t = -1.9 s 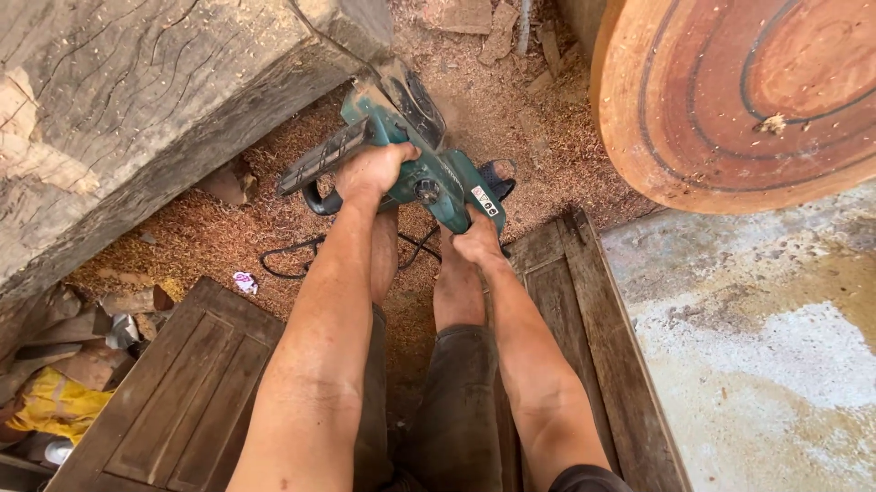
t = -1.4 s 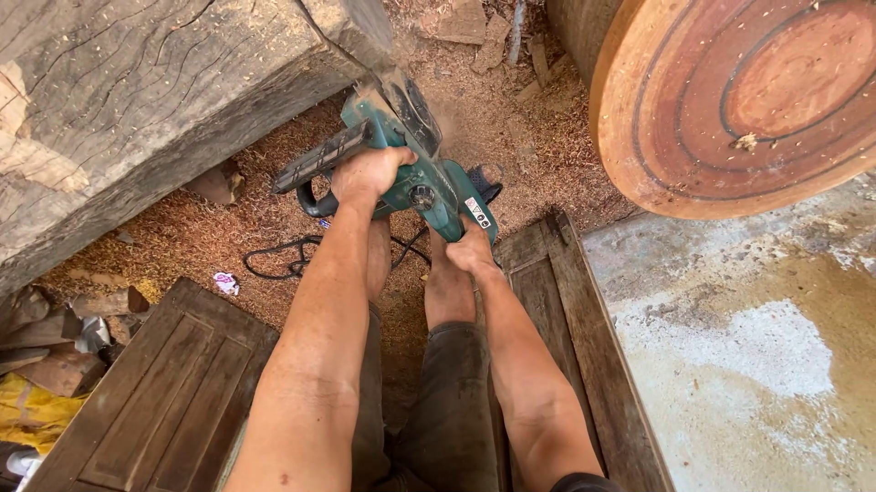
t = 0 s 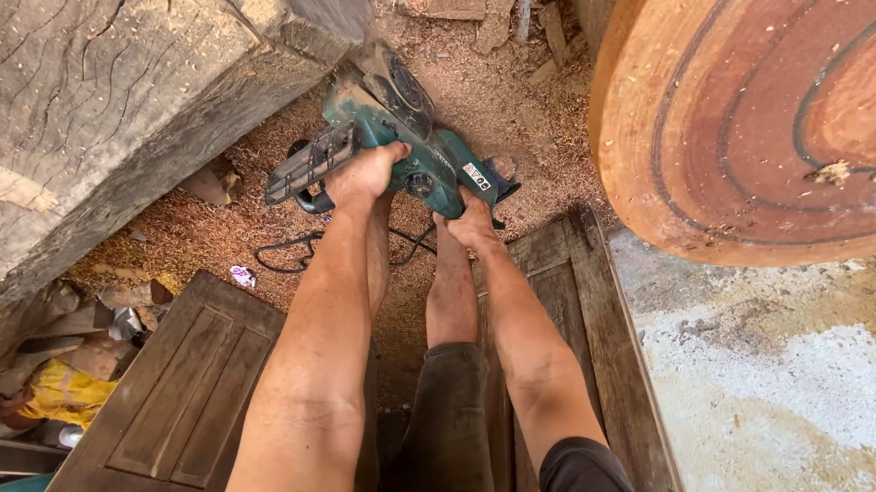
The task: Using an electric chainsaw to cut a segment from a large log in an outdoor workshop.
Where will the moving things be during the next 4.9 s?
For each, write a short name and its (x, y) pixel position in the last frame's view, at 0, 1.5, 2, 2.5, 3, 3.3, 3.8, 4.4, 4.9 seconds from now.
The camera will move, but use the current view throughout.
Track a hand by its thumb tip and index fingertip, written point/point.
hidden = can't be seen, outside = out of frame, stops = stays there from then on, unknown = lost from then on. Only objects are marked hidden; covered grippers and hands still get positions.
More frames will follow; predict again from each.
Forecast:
right hand: (436, 214)/(449, 189) (435, 220)/(448, 198) (451, 228)/(452, 196) (455, 234)/(451, 202) (450, 232)/(449, 207) (436, 217)/(456, 191) (440, 219)/(449, 186) (450, 228)/(454, 200) (465, 232)/(461, 204)

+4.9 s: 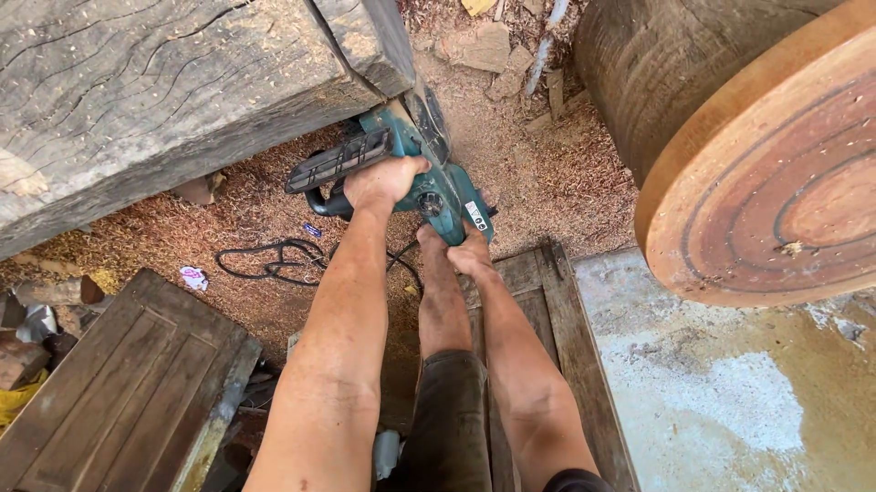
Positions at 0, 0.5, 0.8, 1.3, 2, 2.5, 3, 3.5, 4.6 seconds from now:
right hand: (453, 247)/(450, 220) (454, 252)/(450, 222) (455, 254)/(456, 224) (456, 258)/(463, 236) (461, 261)/(465, 243) (442, 241)/(444, 227) (438, 228)/(442, 207) (430, 227)/(436, 216) (451, 256)/(451, 227)

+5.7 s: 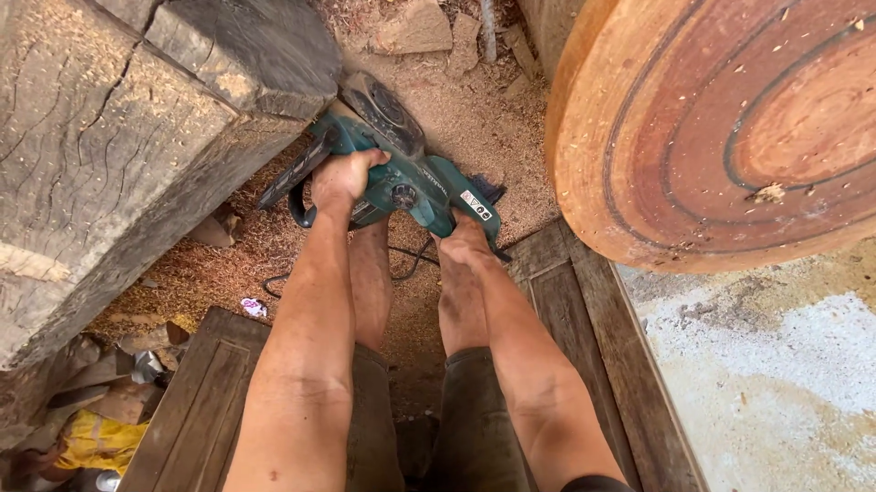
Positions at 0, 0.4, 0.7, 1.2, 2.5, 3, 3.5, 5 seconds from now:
teal electric chainsaw: (382, 157) (381, 159) (379, 158) (380, 158) (386, 145) (379, 141) (357, 172) (357, 172)
slice of weathered log: (253, 57) (253, 57) (253, 57) (253, 57) (253, 57) (253, 57) (249, 46) (379, 300)
left hand: (385, 156)/(361, 165) (385, 156)/(365, 166) (384, 155)/(367, 170) (384, 155)/(359, 165) (386, 137)/(360, 145) (385, 151)/(361, 164) (77, 74)/outside (337, 358)/(357, 323)
right hand: (442, 239)/(445, 211) (447, 241)/(447, 214) (440, 242)/(439, 221) (433, 234)/(439, 214) (438, 225)/(453, 196) (436, 184)/(455, 139) (283, 74)/(277, 5) (525, 277)/(519, 279)

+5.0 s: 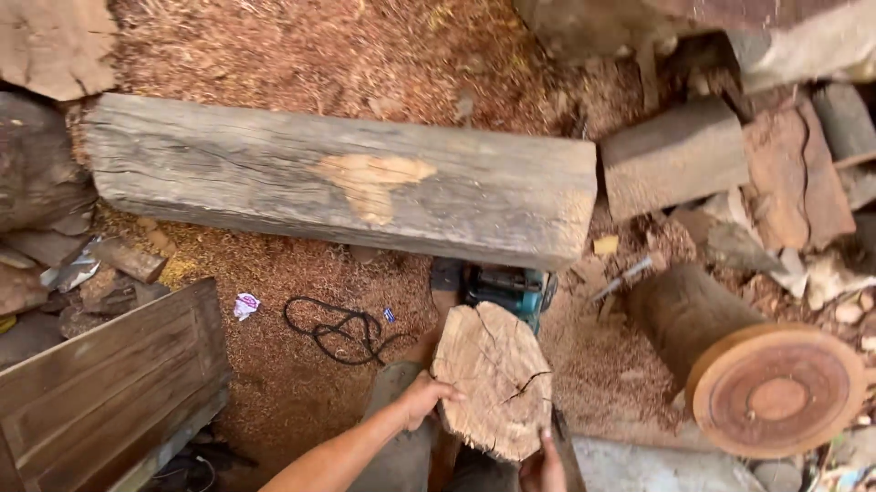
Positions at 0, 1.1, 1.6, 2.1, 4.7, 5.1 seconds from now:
left hand: (460, 395)/(464, 382) (457, 410)/(441, 407) (445, 265)/(415, 243) (521, 164)/(495, 143) outside (463, 478)/(450, 413)

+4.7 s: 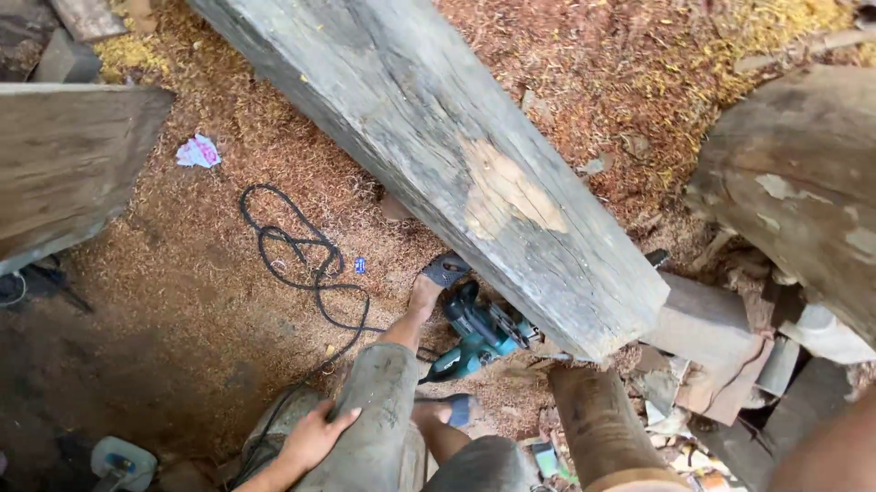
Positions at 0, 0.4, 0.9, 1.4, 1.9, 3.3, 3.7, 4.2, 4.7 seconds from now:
orange and black tape measure: hidden (457, 423) (416, 464) (302, 324) (488, 240) hidden hidden hidden hidden
left hand: (356, 410)/(333, 401) (470, 453)/(483, 394) outside/(456, 428) (325, 312)/(319, 292) (494, 250)/(481, 235) outside unknown

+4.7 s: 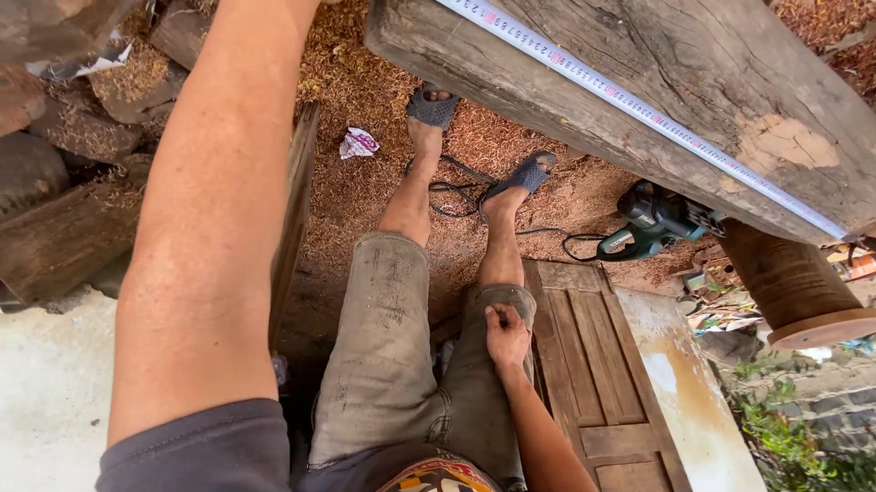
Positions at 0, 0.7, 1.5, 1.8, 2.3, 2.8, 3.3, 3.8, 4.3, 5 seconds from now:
teal electric chainsaw: (657, 221) (657, 221) (657, 221) (657, 221) (648, 218) (633, 228) (636, 281) (684, 249) (694, 254) (690, 252)
orange and black tape measure: hidden (524, 132) outside (465, 32) (465, 32) (465, 32) (465, 32) hidden hidden hidden
left hand: (373, 18)/(348, 15) (556, 141)/(534, 133) outside (586, 161)/(591, 129) (640, 205)/(625, 175) (626, 223)/(601, 209) (655, 304)/(625, 278) (699, 270)/(674, 244) (703, 269)/(684, 235) (705, 266)/(691, 230)
right hand: (490, 308)/(495, 306) (480, 293)/(483, 292) (514, 304)/(514, 299) (540, 285)/(539, 280) (560, 285)/(558, 281) (569, 323)/(574, 323) (571, 318)/(577, 309) (596, 279)/(600, 267) (612, 280)/(613, 270) (608, 278)/(610, 268)

